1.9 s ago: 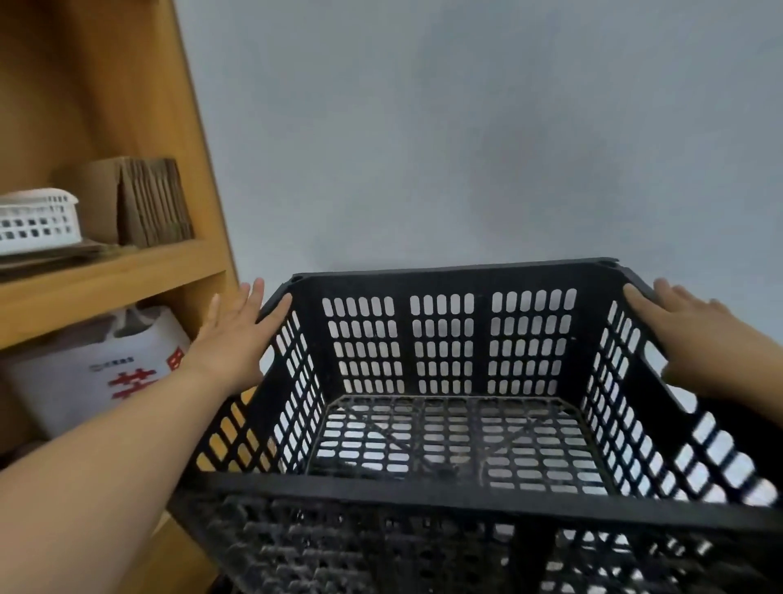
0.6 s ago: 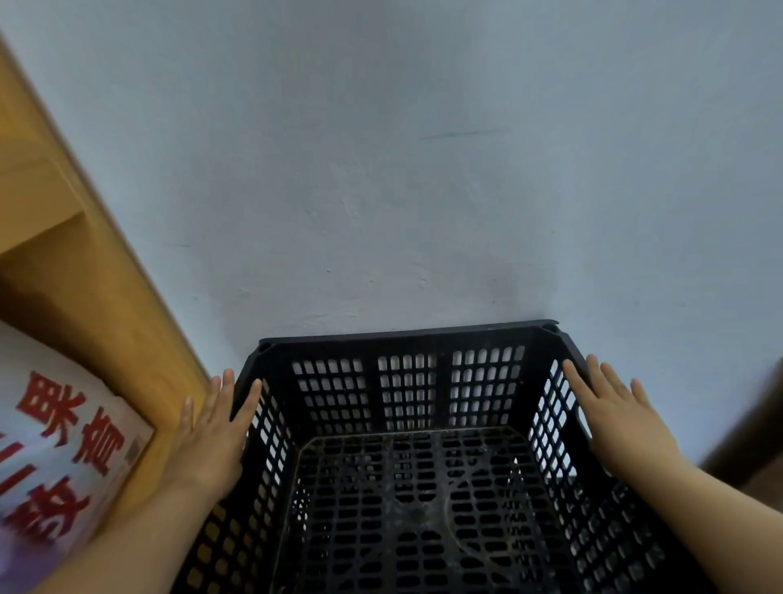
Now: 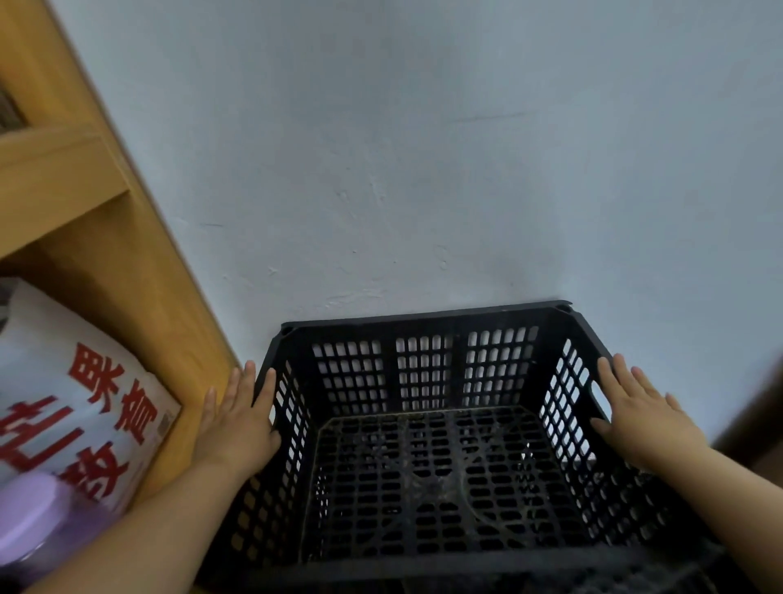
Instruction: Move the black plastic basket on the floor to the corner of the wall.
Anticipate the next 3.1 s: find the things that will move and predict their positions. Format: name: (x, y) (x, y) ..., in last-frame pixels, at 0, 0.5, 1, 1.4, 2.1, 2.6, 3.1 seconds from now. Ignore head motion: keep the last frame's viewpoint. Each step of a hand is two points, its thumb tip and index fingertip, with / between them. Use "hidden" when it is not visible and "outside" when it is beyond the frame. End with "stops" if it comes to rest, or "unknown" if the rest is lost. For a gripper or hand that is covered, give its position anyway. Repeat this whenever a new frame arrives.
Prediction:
left hand: (277, 423)/(265, 362) (257, 470)/(229, 417) (244, 474)/(232, 421) (229, 473)/(219, 423) (250, 474)/(235, 421) (262, 467)/(237, 417) (272, 467)/(241, 418)
right hand: (590, 412)/(605, 355) (613, 451)/(635, 394) (629, 450)/(659, 428) (624, 460)/(648, 447) (604, 460)/(621, 409) (594, 458)/(614, 403) (578, 457)/(608, 396)

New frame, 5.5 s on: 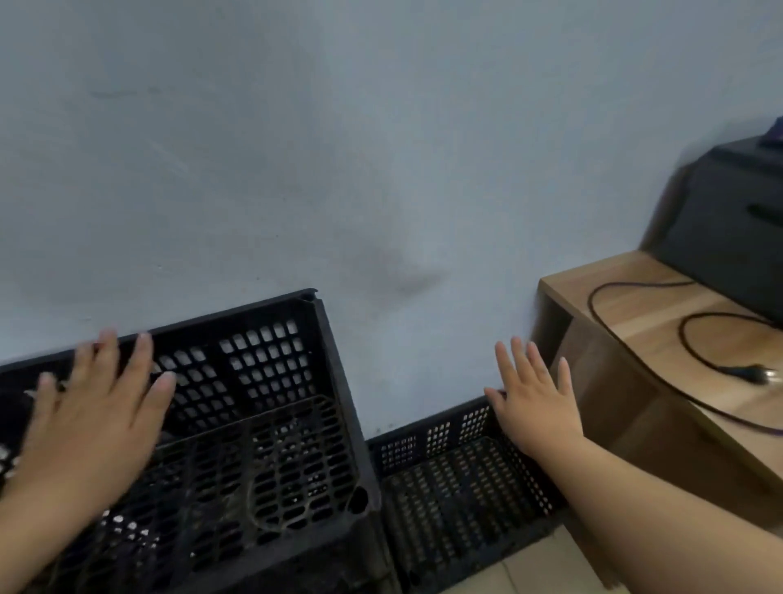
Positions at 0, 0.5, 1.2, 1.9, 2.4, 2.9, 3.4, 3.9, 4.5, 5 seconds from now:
black plastic basket: (462, 496) (462, 496) (462, 496) (465, 476) (489, 494) (548, 564) outside hidden hidden hidden
left hand: (168, 384)/(148, 355) (495, 331)/(453, 299) (420, 484)/(396, 484) (380, 520)/(375, 477) (386, 547)/(383, 484) outside/(424, 535) outside unknown
right hand: (488, 380)/(502, 335) (582, 358)/(580, 326) (534, 434)/(533, 410) (541, 448)/(525, 427) (579, 453)/(558, 428) (662, 518)/(622, 476) outside/(778, 558) outside unknown

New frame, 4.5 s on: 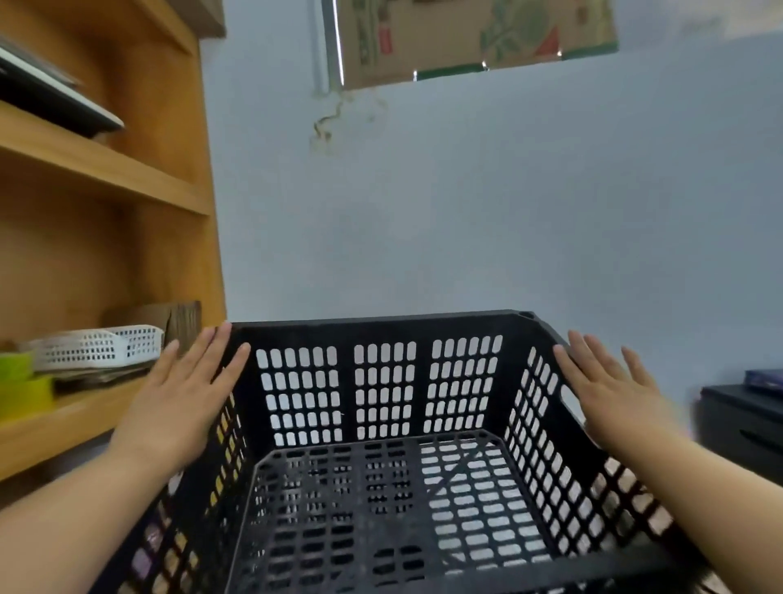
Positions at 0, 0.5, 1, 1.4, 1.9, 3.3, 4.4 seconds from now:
black plastic basket: (391, 472) (348, 383) (330, 382) (321, 397) (328, 408) (327, 436) (330, 438)
left hand: (191, 401)/(242, 326) (193, 363)/(242, 306) (218, 343)/(247, 305) (225, 358)/(250, 320) (234, 375)/(259, 341) (249, 377)/(258, 375) (247, 372)/(249, 384)
right hand: (593, 400)/(565, 333) (465, 329)/(455, 283) (424, 335)/(412, 304) (411, 358)/(396, 328) (412, 374)/(401, 343) (358, 369)/(377, 384) (363, 365)/(385, 392)

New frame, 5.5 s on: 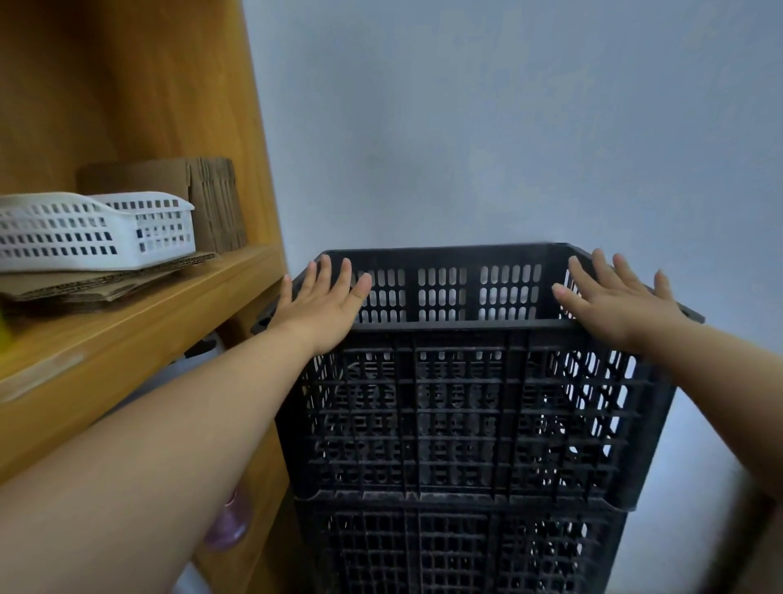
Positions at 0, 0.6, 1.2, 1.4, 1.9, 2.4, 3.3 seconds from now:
left hand: (366, 278)/(348, 258) (377, 285)/(353, 256) (367, 285)/(340, 257) (370, 278)/(342, 251) (372, 288)/(361, 246) (371, 276)/(356, 235) (375, 283)/(354, 242)
right hand: (556, 286)/(570, 255) (558, 283)/(571, 256) (554, 284)/(565, 256) (554, 279)/(567, 249) (554, 280)/(570, 247) (560, 276)/(577, 242) (559, 276)/(577, 239)

